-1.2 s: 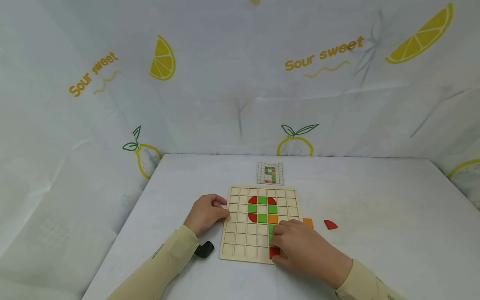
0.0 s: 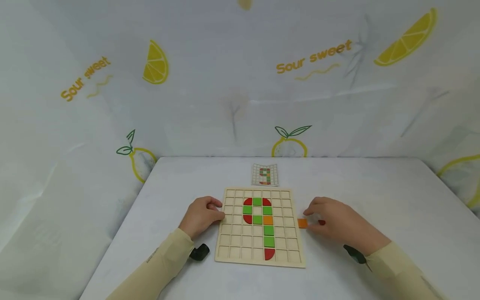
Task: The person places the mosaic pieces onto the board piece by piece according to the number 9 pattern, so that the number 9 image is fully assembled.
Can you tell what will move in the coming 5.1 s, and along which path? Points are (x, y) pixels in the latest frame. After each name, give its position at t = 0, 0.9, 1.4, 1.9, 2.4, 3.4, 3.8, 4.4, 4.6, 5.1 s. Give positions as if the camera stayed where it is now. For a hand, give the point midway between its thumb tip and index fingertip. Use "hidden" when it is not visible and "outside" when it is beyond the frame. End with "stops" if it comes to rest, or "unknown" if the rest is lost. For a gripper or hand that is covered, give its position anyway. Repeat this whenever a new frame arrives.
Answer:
orange square mosaic tile: (303, 223) (304, 221) (304, 218) (290, 221) (272, 229) (257, 252) stops
right hand: (312, 227) (312, 226) (313, 224) (299, 227) (280, 235) (266, 257) (268, 259) (267, 258) (268, 259) (271, 254)

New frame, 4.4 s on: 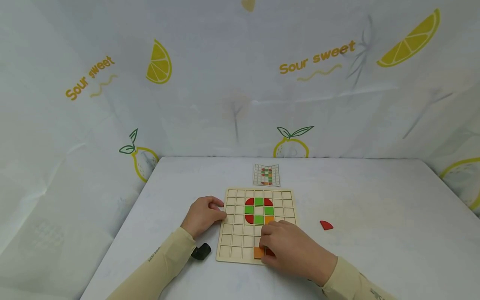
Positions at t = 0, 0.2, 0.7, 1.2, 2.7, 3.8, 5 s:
red quarter-circle mosaic tile: (326, 225) (326, 225) (326, 225) (326, 225) (310, 220) (267, 227) (248, 251)
right hand: (269, 258) (269, 259) (273, 255) (330, 249) (318, 228) (277, 234) (257, 256)

